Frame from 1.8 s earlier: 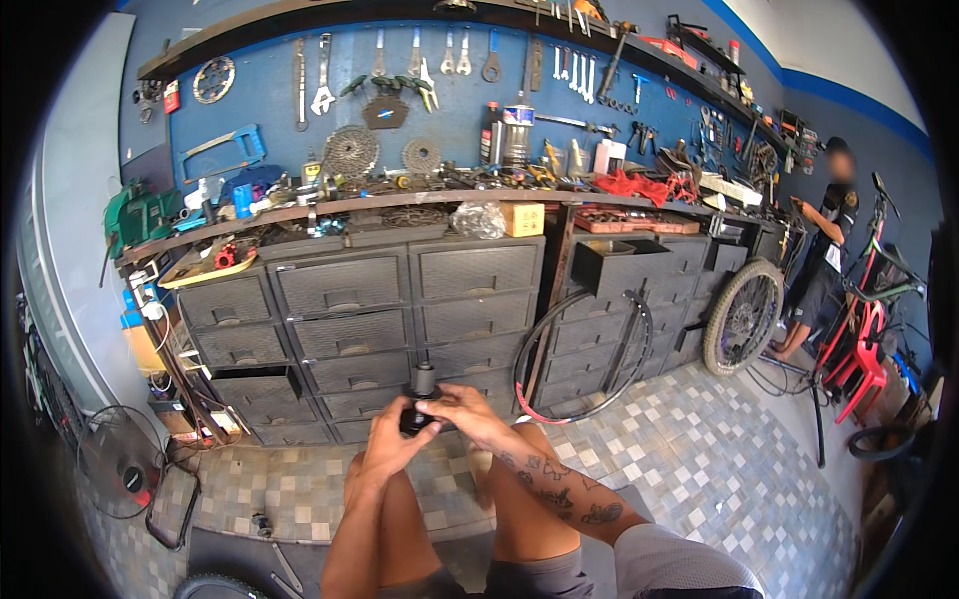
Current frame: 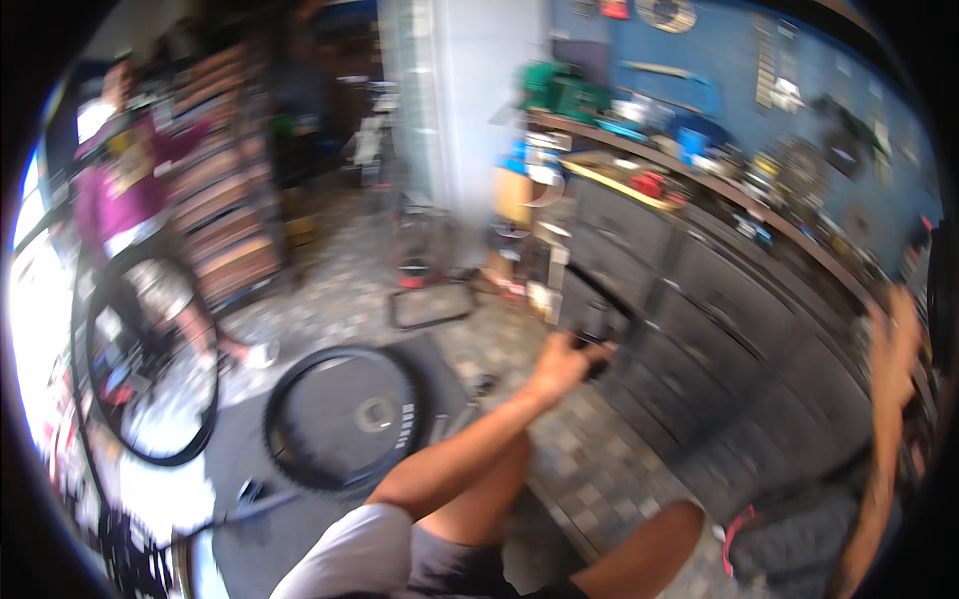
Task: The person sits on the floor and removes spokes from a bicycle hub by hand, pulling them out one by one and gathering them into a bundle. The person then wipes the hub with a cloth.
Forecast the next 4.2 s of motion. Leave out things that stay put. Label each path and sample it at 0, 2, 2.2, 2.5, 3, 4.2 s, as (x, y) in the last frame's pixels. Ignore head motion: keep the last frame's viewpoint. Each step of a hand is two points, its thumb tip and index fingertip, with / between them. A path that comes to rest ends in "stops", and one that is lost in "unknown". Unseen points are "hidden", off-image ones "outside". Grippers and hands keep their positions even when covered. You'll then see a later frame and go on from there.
black bicycle hub: (595, 341) (565, 328) (559, 321) (476, 320) (464, 267) (461, 361)
dark blue cloth: (697, 129) (663, 67) (625, 36) (523, 343) (486, 359) (568, 432)
left hand: (609, 345)/(603, 347) (576, 325)/(578, 329) (568, 331)/(563, 338) (488, 324)/(487, 325) (464, 295)/(442, 269) (467, 358)/(466, 357)

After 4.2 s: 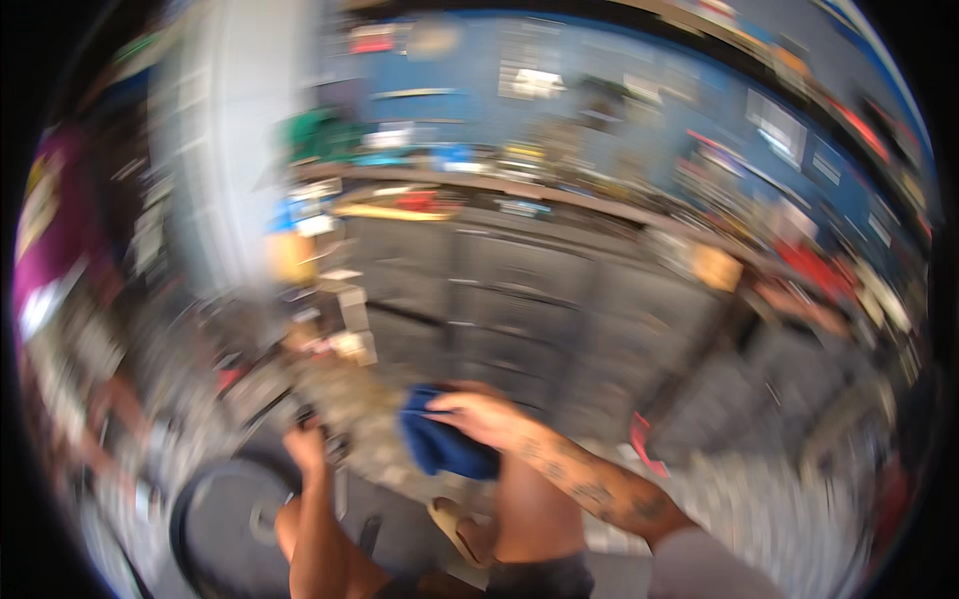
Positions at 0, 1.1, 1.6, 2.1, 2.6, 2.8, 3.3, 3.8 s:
black bicycle hub: (310, 427) (282, 468) (265, 471) (284, 468) (294, 466) (294, 464) (278, 468) (236, 463)
dark blue cloth: (439, 439) (342, 507) (310, 507) (329, 518) (353, 510) (348, 506) (323, 493) (312, 507)
left hand: (313, 421)/(311, 421) (295, 477)/(279, 471) (279, 483)/(256, 462) (293, 487)/(272, 464) (306, 487)/(288, 470) (307, 482)/(288, 465) (289, 483)/(271, 473) (249, 473)/(234, 458)
right hand: (436, 405)/(422, 388) (297, 443)/(292, 453) (296, 452)/(275, 452) (297, 454)/(286, 459) (306, 448)/(300, 455) (307, 449)/(301, 449) (295, 444)/(292, 444) (286, 446)/(282, 457)

